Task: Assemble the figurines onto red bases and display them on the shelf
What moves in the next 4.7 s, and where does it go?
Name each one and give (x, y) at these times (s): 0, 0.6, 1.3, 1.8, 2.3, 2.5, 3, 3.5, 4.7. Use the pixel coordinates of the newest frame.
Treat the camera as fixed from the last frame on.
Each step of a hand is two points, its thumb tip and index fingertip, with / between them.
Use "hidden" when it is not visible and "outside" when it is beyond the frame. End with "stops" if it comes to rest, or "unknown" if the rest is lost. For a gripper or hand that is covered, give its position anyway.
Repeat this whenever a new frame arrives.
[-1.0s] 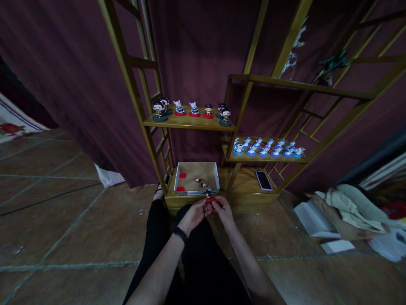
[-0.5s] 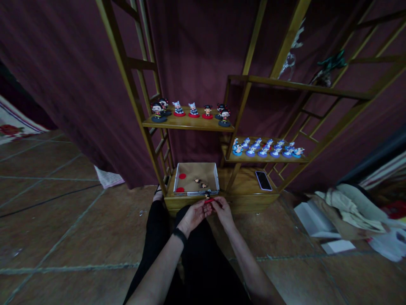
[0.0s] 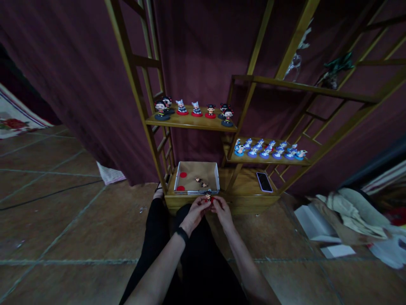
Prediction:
black-haired figurine on red base: (209, 197) (210, 199) (211, 200) (210, 200) (210, 201) (210, 200) (211, 205) (216, 198) (208, 185)
left hand: (210, 204)/(208, 198) (213, 205)/(208, 200) (213, 205)/(211, 200) (212, 205)/(211, 198) (212, 204)/(210, 200) (210, 204)/(209, 198) (209, 206)/(208, 201) (213, 200)/(211, 196) (212, 193)/(210, 185)
right hand: (215, 201)/(213, 198) (215, 204)/(214, 201) (215, 204)/(215, 202) (213, 203)/(214, 202) (212, 204)/(214, 203) (212, 204)/(215, 197) (217, 208)/(215, 200) (219, 202)/(219, 194) (216, 194)/(215, 187)

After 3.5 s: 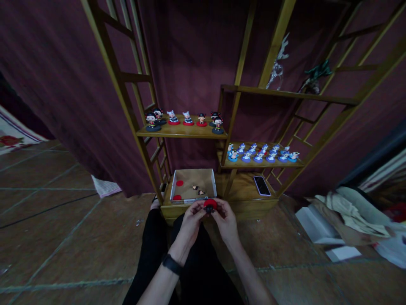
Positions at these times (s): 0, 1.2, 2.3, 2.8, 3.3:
black-haired figurine on red base: (210, 207) (200, 194) (204, 185) stops
left hand: (207, 209)/(206, 205) (204, 203)/(202, 194) (199, 189)/(205, 186) (206, 187)/(200, 177) (209, 191)/(202, 181)
right hand: (213, 211)/(213, 202) (208, 203)/(208, 195) (213, 195)/(212, 190) (216, 187)/(213, 183) (209, 185)/(208, 183)

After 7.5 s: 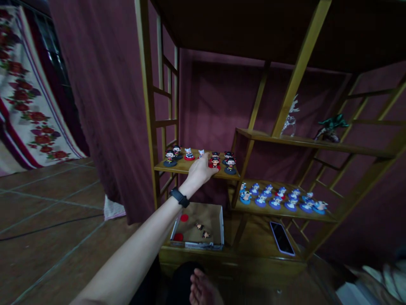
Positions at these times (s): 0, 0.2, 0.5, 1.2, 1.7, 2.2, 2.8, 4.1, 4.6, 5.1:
round red base: (184, 218) (184, 218) (184, 218) (183, 213) (184, 216) (185, 230) (178, 234) (194, 247) (192, 247) (195, 253)
small black-haired figurine: (200, 226) (200, 226) (200, 226) hidden hidden (197, 219) (197, 219) (203, 247) (202, 247) (204, 250)
left hand: (218, 169)/(211, 154) (213, 171)/(207, 154) (198, 231)/(197, 221) (179, 253)/(178, 249) (178, 237)/(177, 235) (184, 243)/(183, 239) (182, 244)/(181, 240) (203, 249)/(203, 247) (203, 248)/(203, 246) (204, 251)/(204, 252)

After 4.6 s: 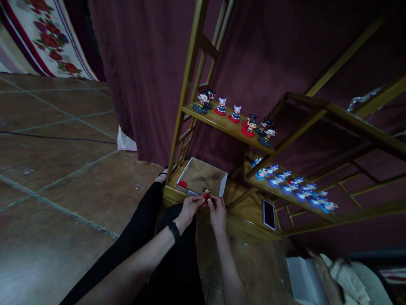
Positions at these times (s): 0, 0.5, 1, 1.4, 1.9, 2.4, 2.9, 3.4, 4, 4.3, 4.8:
round red base: (205, 197) (205, 202) (207, 203) (205, 205) (204, 209) (203, 208) (204, 204) (203, 202) (202, 203) (203, 204) (203, 200)
right hand: (211, 201)/(211, 197) (210, 203)/(209, 199) (213, 204)/(214, 196) (209, 204)/(208, 200) (207, 203)/(206, 204) (208, 202)/(206, 203) (206, 203)/(206, 199) (206, 204)/(206, 197) (206, 205)/(205, 199) (207, 206)/(205, 200) (208, 202)/(210, 195)

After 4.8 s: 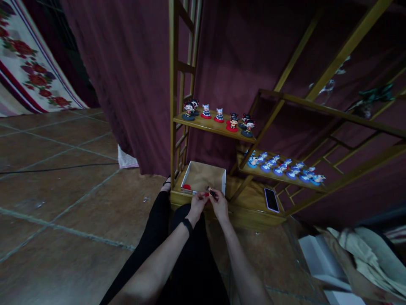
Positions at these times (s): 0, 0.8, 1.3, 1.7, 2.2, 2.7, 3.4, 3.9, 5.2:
round red base: (207, 195) (206, 198) (208, 198) (208, 198) (207, 198) (207, 198) (206, 204) (206, 204) (206, 198)
right hand: (211, 196)/(212, 190) (211, 199)/(211, 195) (213, 200)/(215, 195) (211, 199)/(210, 197) (211, 198)/(211, 196) (209, 197)/(208, 198) stops

